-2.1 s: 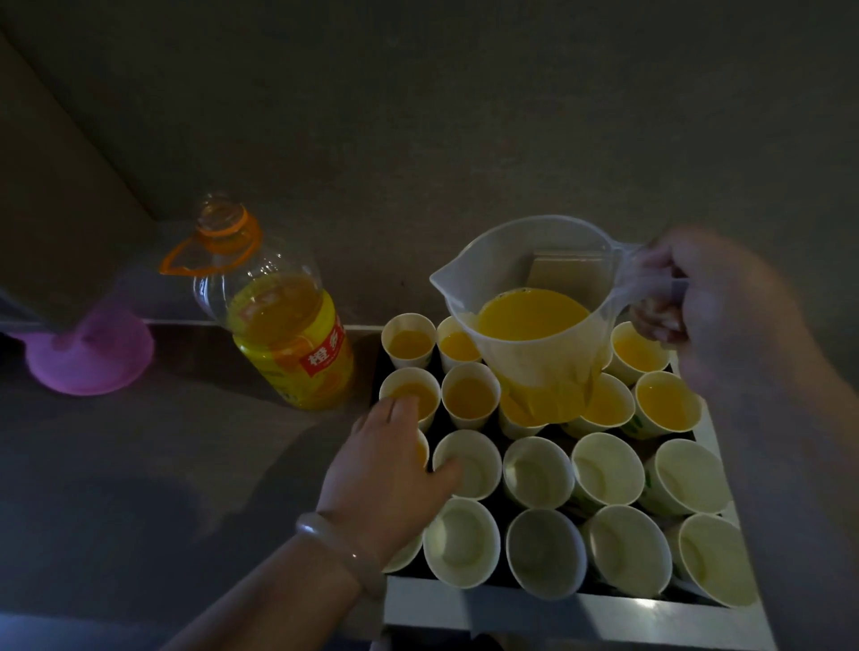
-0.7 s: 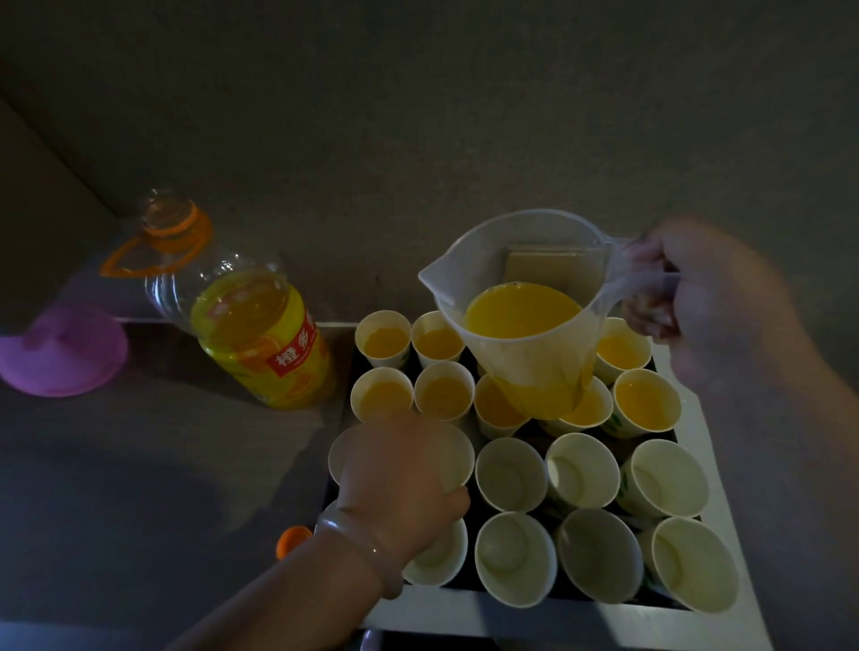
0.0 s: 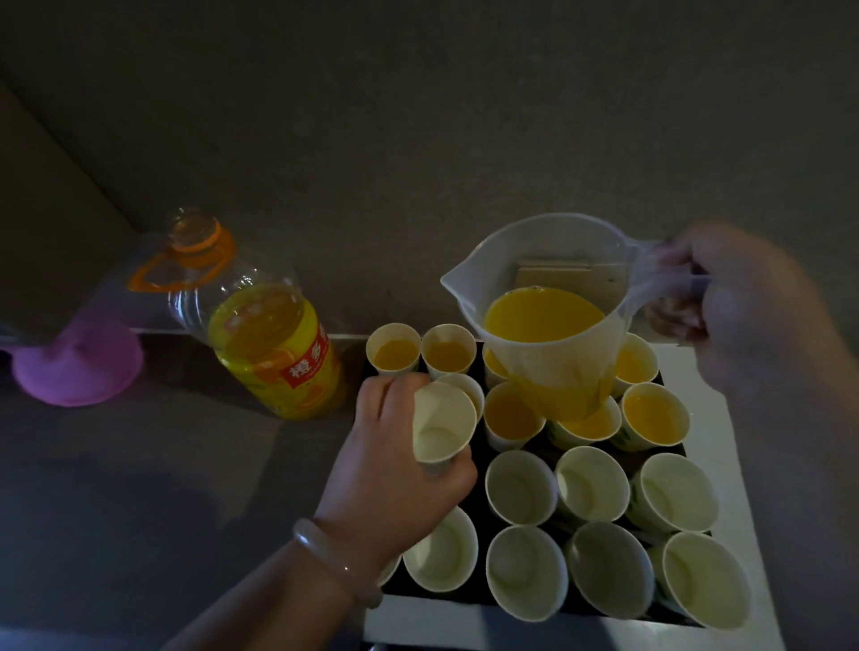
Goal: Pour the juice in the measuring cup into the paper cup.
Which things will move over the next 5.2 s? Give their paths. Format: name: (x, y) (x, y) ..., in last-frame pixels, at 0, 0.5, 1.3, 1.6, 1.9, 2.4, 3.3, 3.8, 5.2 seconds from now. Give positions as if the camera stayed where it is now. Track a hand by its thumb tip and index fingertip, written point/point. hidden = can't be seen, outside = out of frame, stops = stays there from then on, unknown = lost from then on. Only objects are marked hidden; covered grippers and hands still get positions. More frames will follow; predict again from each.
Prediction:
clear plastic measuring cup: (545, 314) (549, 322) (534, 323) (531, 323) (534, 321) (528, 317) (537, 310) (554, 296) (584, 329)
white paper cup: (439, 424) (431, 368) (420, 366) (416, 367) (414, 368) (411, 368) (422, 364) (431, 371) (466, 464)
left hand: (473, 455)/(446, 382) (463, 401)/(426, 315) (461, 397)/(416, 331) (457, 397)/(409, 319) (456, 395)/(409, 316) (452, 395)/(404, 313) (464, 388)/(421, 313) (470, 398)/(428, 320) (494, 484)/(479, 410)
right hand: (647, 249)/(653, 279) (628, 253)/(644, 289) (525, 244)/(587, 261) (522, 243)/(580, 266) (528, 238)/(585, 258) (519, 235)/(561, 253) (556, 225)/(584, 253) (654, 226)/(647, 249) (696, 276)/(696, 301)

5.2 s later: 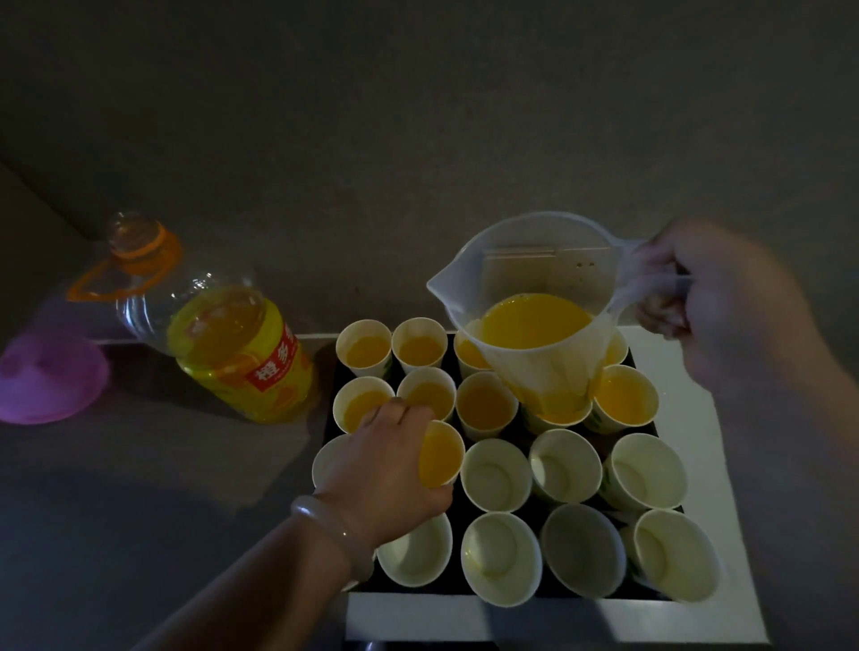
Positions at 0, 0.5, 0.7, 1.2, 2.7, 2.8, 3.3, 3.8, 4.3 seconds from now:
clear plastic measuring cup: (537, 314) (539, 321) (536, 321) (534, 317) (570, 302) (567, 302) (535, 305) (517, 317) (510, 322)
white paper cup: (432, 456) (429, 465) (427, 465) (420, 472) stops
white paper cup: (495, 477) (495, 477) (495, 477) (495, 477) (476, 420) (456, 402) (424, 375) (416, 370) (414, 373)
left hand: (463, 474)/(446, 402) (464, 480)/(438, 414) (462, 476)/(433, 413) (475, 465)/(436, 400) (519, 440)/(482, 365) (493, 424)/(456, 342) (457, 399)/(422, 313) (452, 397)/(410, 317) (453, 399)/(415, 315)
right hand: (641, 254)/(643, 279) (637, 257)/(641, 289) (627, 257)/(630, 282) (626, 250)/(630, 289) (665, 245)/(670, 267) (659, 242)/(663, 265) (598, 227)/(628, 271) (514, 239)/(580, 258) (492, 239)/(551, 255)

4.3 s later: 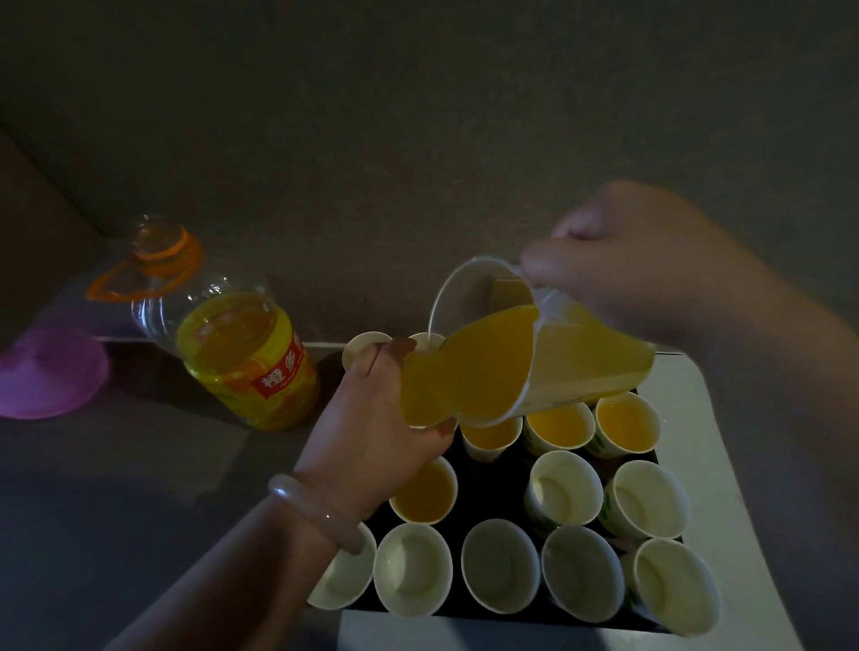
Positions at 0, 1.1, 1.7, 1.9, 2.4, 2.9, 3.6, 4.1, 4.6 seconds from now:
clear plastic measuring cup: (533, 348) (537, 342) (540, 340) (537, 339) (569, 319) (622, 302) (629, 315) stops
white paper cup: (425, 389) (420, 392) (424, 391) (424, 389) (438, 377) (519, 444) (519, 473) (518, 481) (518, 482)
left hand: (465, 419)/(431, 332) (459, 416)/(417, 322) (460, 417)/(420, 322) (459, 420)/(422, 327) (475, 403)/(433, 311) (549, 480)/(533, 374) (535, 500)/(537, 413) (537, 511)/(537, 429) (532, 503)/(527, 440)
right hand: (519, 266)/(577, 285) (520, 258)/(580, 277) (525, 257)/(590, 276) (534, 264)/(590, 283) (670, 260)/(665, 291) (750, 256)/(744, 285) (754, 269)/(739, 303) (745, 274)/(735, 310) (741, 264)/(738, 302)

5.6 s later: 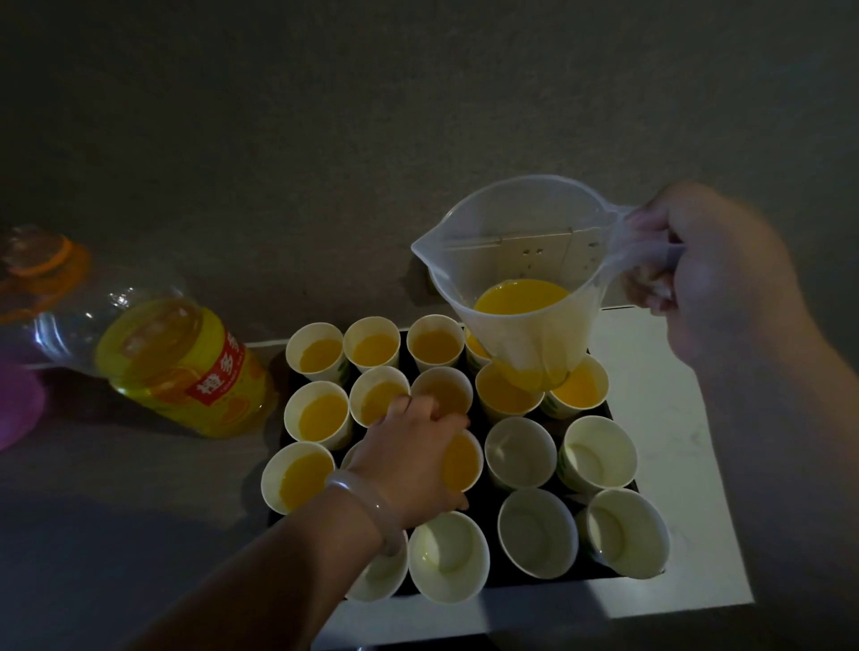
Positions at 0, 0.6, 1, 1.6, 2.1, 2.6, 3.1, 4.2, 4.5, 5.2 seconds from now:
clear plastic measuring cup: (522, 282) (545, 284) (561, 281) (577, 265) (575, 268) (552, 277) (529, 285) (514, 281) (515, 280) (523, 277)
white paper cup: (519, 454) (519, 454) (524, 451) (539, 435) (445, 363) (438, 351) (433, 346) stops
left hand: (471, 496)/(473, 410) (535, 442)/(503, 406) (560, 472)/(495, 423) (578, 456)/(527, 402) (478, 389)/(452, 317) (466, 383)/(439, 311) (468, 371)/(439, 314) (454, 374)/(427, 320) stops
right hand: (628, 211)/(628, 236) (653, 219)/(656, 263) (668, 216)/(668, 255) (691, 206)/(695, 245) (682, 202)/(669, 239) (604, 201)/(632, 241) (532, 198)/(580, 217) (496, 199)/(558, 209) (498, 194)/(567, 201) (500, 186)/(547, 205)

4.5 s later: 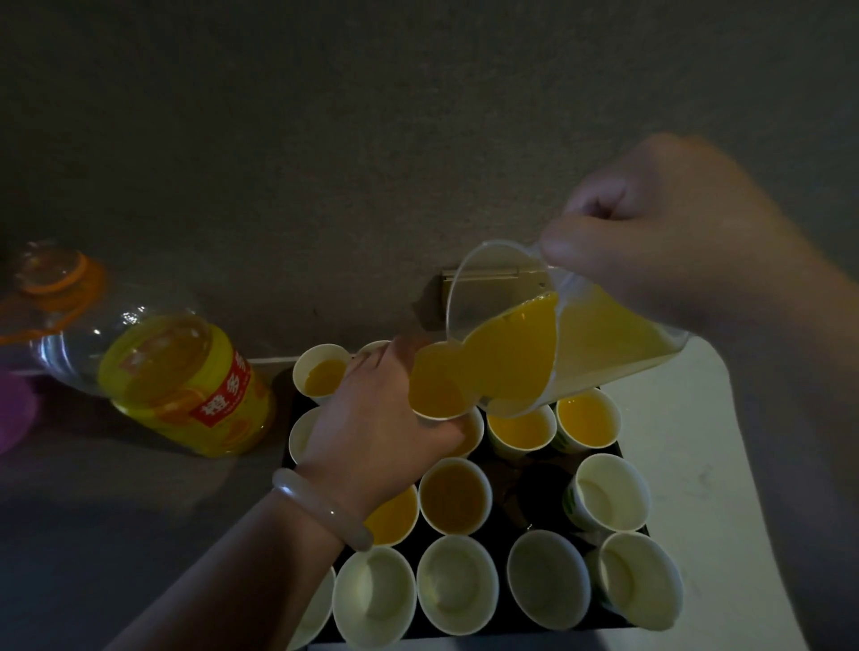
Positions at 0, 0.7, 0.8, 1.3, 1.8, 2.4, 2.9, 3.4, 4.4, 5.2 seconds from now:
clear plastic measuring cup: (557, 332) (561, 327) (563, 325) (566, 323) (606, 324) (665, 315) (669, 323) (662, 327) (638, 336) (759, 320)
white paper cup: (442, 381) (445, 379) (446, 378) (448, 374) (478, 377) (558, 451) (554, 483) (540, 487) stops
left hand: (478, 416)/(445, 354) (479, 409)/(449, 351) (477, 407)/(450, 349) (480, 404)/(450, 346) (510, 409)/(476, 336) (586, 490)/(575, 405) (564, 515)/(577, 432) (538, 510)/(571, 439) (521, 503)/(575, 448) (660, 516)/(595, 464)
right hand: (546, 245)/(614, 255) (545, 235)/(588, 254) (546, 236)/(595, 255) (583, 237)/(610, 255) (727, 265)/(725, 289) (816, 279)/(783, 305) (816, 287)/(790, 311) (801, 293)/(797, 311) (775, 301)/(775, 315) outside

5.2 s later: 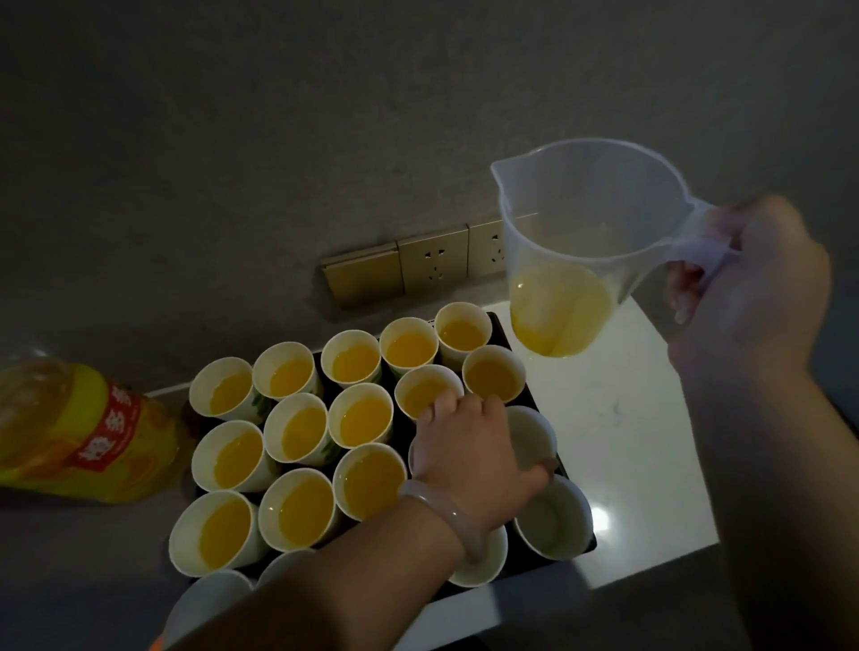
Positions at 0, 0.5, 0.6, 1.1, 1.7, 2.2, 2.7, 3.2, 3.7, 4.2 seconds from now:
clear plastic measuring cup: (581, 248) (596, 261) (598, 259) (602, 253) (486, 293) (476, 302) (474, 293) (458, 288) stops
white paper cup: (526, 440) (525, 441) (523, 441) (525, 418) (396, 359) (395, 356) (409, 357) stops
left hand: (553, 453)/(496, 418) (565, 452)/(510, 391) (562, 450)/(510, 385) (570, 436)/(517, 381) (434, 379)/(386, 296) (425, 389)/(373, 290) (446, 384)/(390, 285) (448, 387)/(398, 302) stops
right hand: (711, 223)/(680, 244) (720, 241)/(698, 248) (721, 241)/(697, 246) (727, 220)/(724, 236) (581, 232)/(586, 263) (514, 213)/(531, 231) (486, 197)/(519, 218) (464, 196)/(518, 213) stops

